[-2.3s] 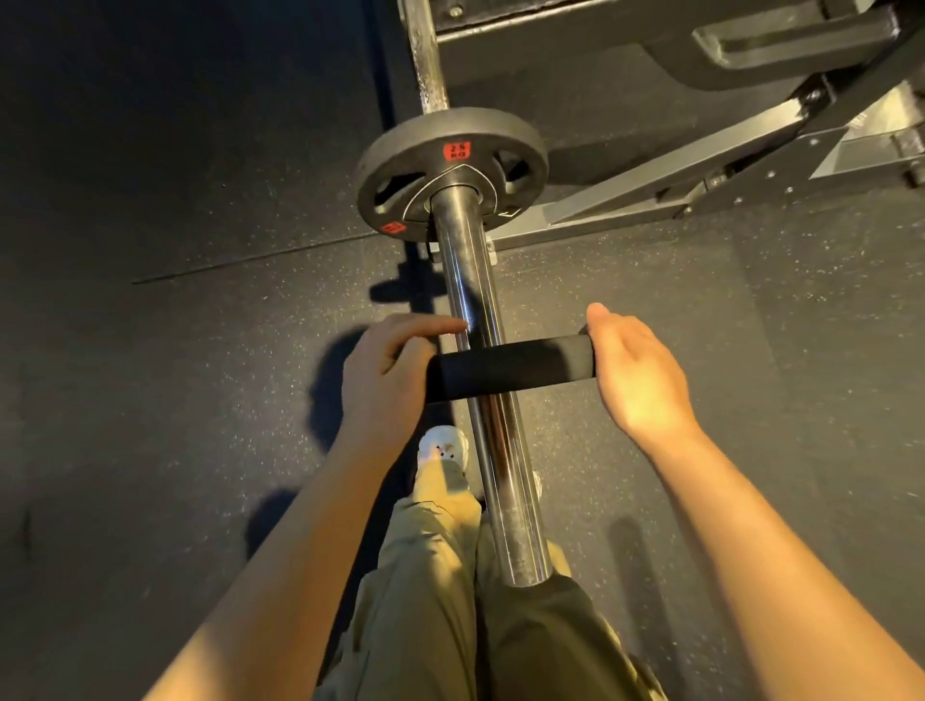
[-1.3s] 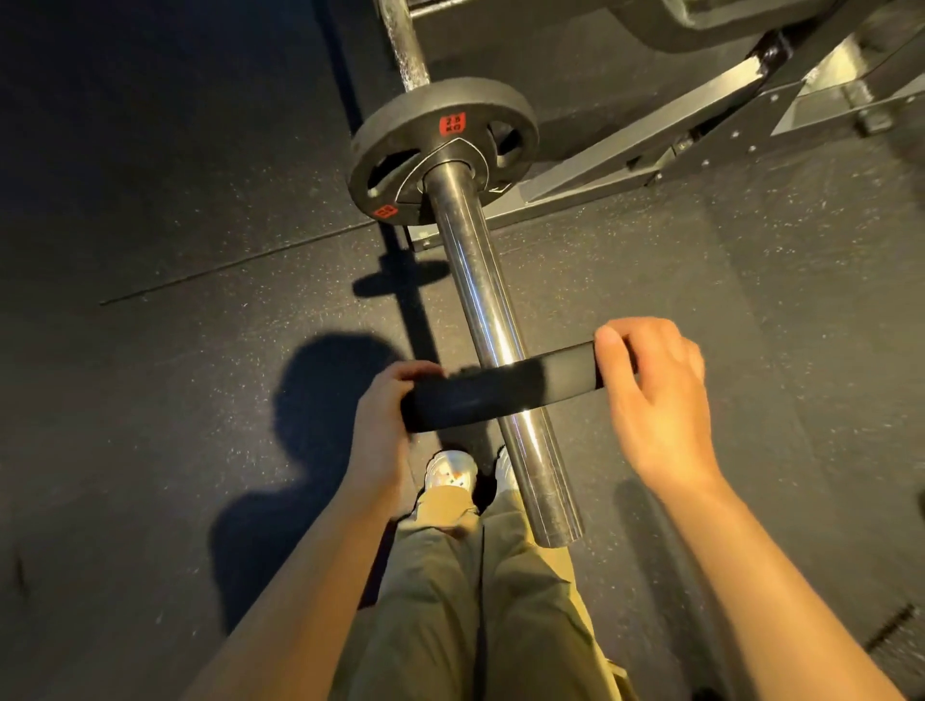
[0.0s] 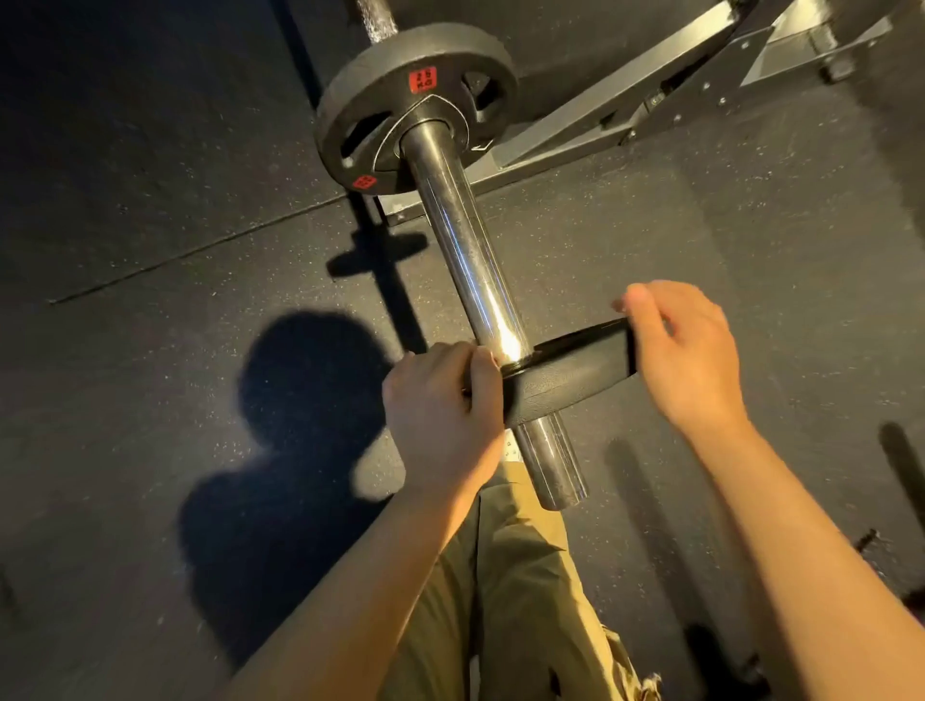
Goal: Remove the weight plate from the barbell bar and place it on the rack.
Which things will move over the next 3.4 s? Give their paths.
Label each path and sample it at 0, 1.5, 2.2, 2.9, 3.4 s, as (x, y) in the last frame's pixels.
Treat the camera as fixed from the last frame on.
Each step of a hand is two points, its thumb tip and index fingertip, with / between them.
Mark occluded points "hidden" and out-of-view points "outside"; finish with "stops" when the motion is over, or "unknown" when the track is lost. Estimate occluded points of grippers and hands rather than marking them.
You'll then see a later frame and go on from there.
larger black weight plate: (546, 379) (507, 418) (563, 398) (583, 473) (553, 469)
left hand: (479, 347)/(500, 374) (410, 413)/(429, 405) (587, 477)/(535, 405) (587, 532)/(549, 480) (462, 441)/(478, 459)
right hand: (635, 288)/(616, 323) (605, 350)/(603, 401) (644, 322)/(605, 350) (670, 367)/(639, 409) (673, 372)/(643, 397)

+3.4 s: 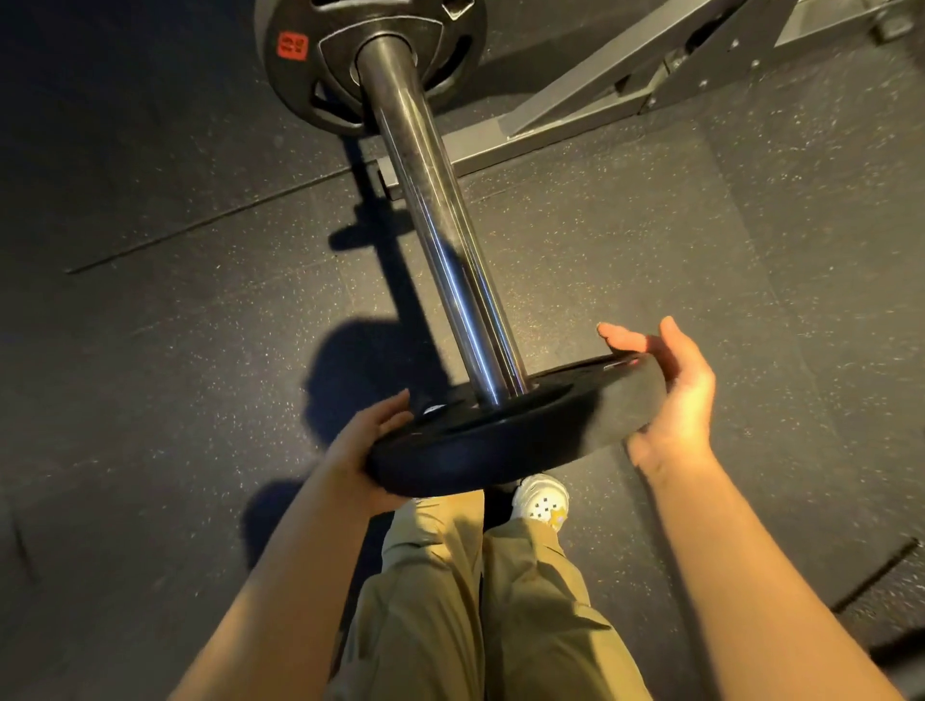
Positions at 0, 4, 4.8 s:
larger black weight plate: (516, 426) outside outside
left hand: (420, 394)/(438, 415) outside outside

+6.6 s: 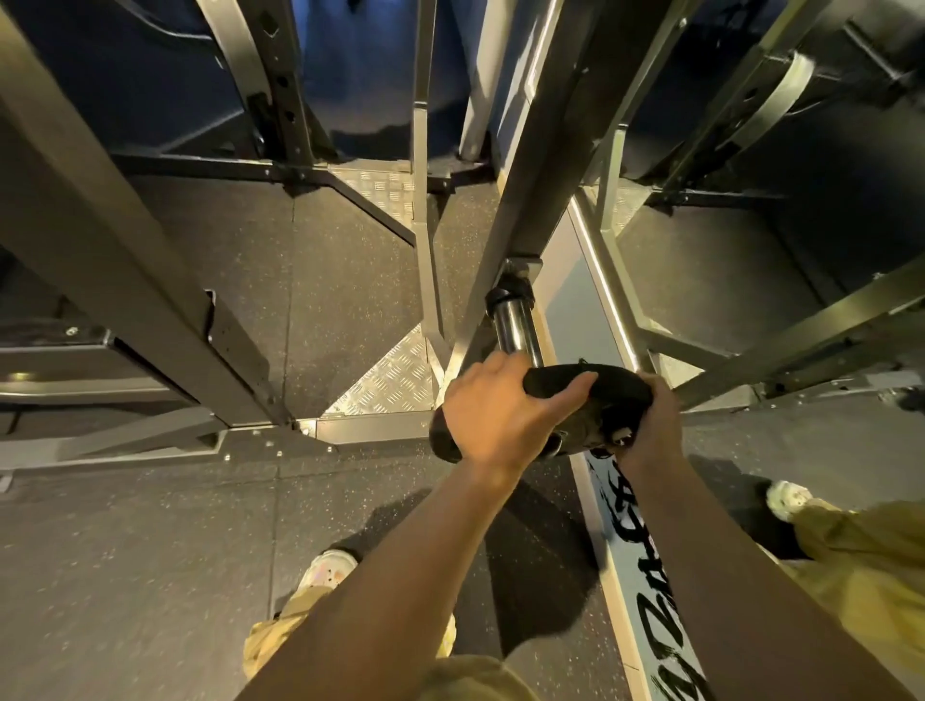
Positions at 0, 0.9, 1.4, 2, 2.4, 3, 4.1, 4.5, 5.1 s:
larger black weight plate: (549, 415) (526, 406) (545, 396) (529, 384) (542, 373) (512, 366) (512, 345) (536, 335) (514, 322)
left hand: (590, 370)/(535, 385) (444, 382)/(469, 391) (507, 335)/(503, 365) (439, 361)/(465, 372) (497, 310)/(498, 335) (435, 344)/(449, 360) (427, 335)/(453, 340) (519, 255)/(511, 292) (434, 297)/(454, 315)
right hand: (634, 377)/(617, 379) (588, 329)/(578, 367) (628, 347)/(608, 363) (584, 309)/(571, 346) (626, 326)/(606, 338) (556, 283)/(551, 320) (566, 260)/(556, 295) (620, 301)/(606, 304) (577, 244)/(558, 283)

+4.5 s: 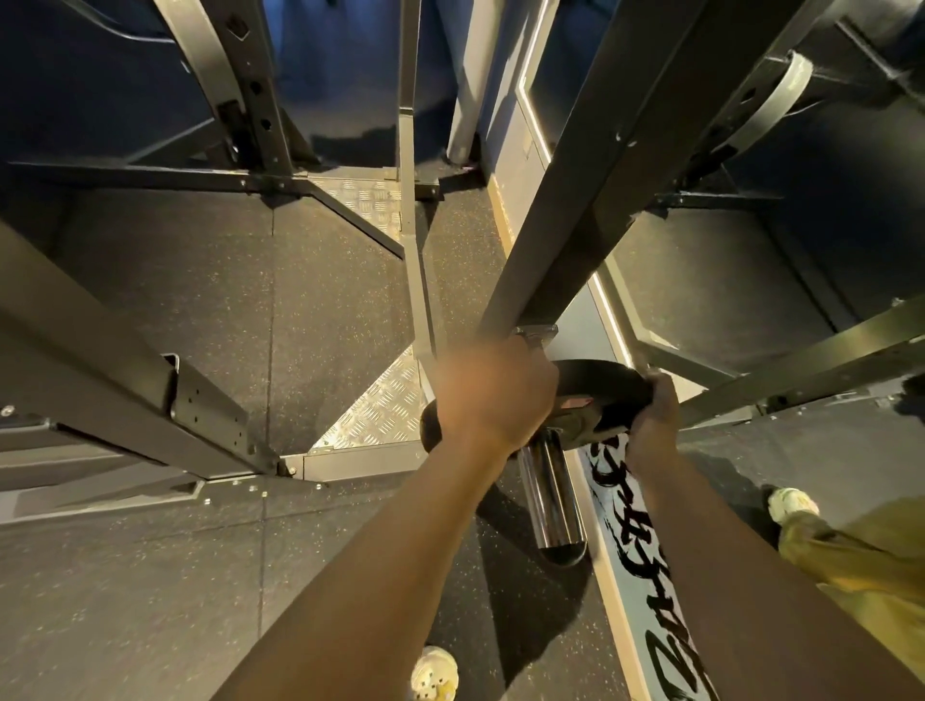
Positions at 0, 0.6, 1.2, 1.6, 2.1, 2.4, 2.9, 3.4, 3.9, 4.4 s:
larger black weight plate: (552, 412) (527, 400) (541, 383) (522, 378) (537, 372) (540, 373) (531, 385) (531, 385) hidden hidden
left hand: (536, 339)/(525, 377) (434, 373)/(456, 391) (499, 324)/(499, 351) (423, 360)/(450, 367) (497, 312)/(499, 346) (488, 315)/(493, 350) (367, 496)/(360, 494) outside outside unknown
right hand: (646, 372)/(632, 377) (604, 322)/(581, 364) (633, 347)/(615, 354) (609, 301)/(579, 334) (628, 332)/(608, 341) (634, 340)/(617, 350) (484, 446)/(490, 423) outside outside unknown

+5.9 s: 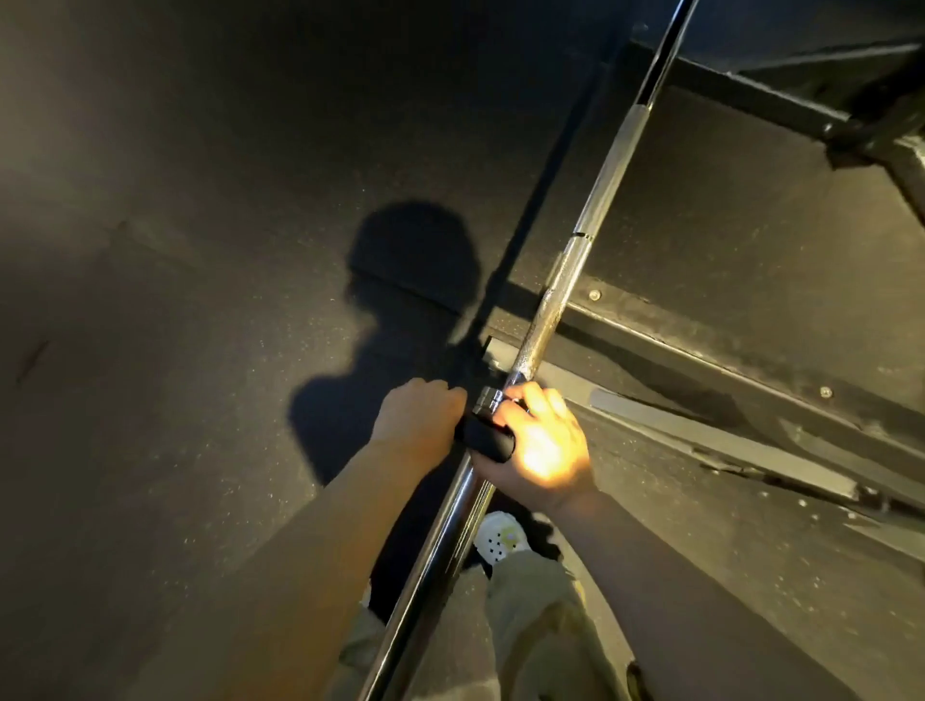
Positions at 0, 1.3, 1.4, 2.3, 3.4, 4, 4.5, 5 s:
smaller dark grey weight plate: (486, 438) (484, 432) (491, 435) (497, 445) (464, 483) (465, 518) (444, 552) (443, 549)
left hand: (458, 415)/(460, 400) (456, 436)/(449, 408) (458, 432)/(453, 404) (449, 441)/(443, 421) (424, 479)/(414, 468) (428, 502)/(424, 496) (403, 492)/(416, 525) (396, 497)/(404, 526)
right hand: (470, 448)/(492, 429) (442, 426)/(485, 418) (460, 438)/(507, 434) (483, 462)/(541, 435) (460, 498)/(511, 478) (470, 541)/(514, 537) (373, 542)/(430, 498) (426, 584)/(476, 566)

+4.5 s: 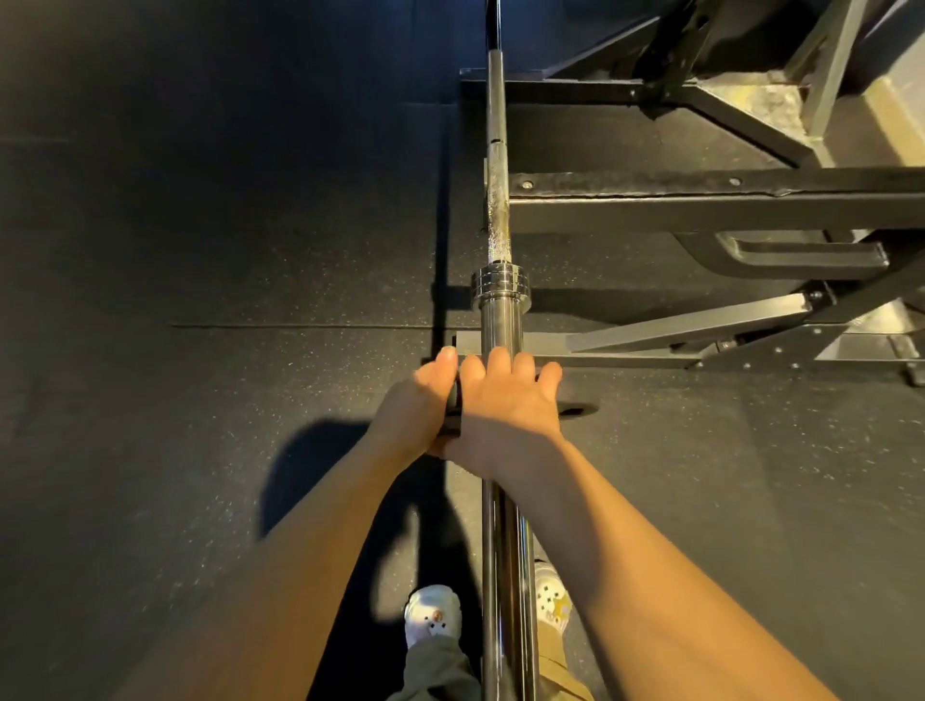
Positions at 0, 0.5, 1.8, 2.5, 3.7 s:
smaller dark grey weight plate: (506, 403) (501, 401) (484, 453) (492, 474) (508, 543)
left hand: (444, 349)/(468, 389) (439, 358)/(457, 401) (411, 421)/(446, 451) (426, 446)/(440, 482) (446, 499)/(449, 503)
right hand: (436, 411)/(471, 357) (504, 402)/(540, 391) (497, 460)/(497, 429) (549, 483)/(556, 452) (555, 572)/(561, 517)

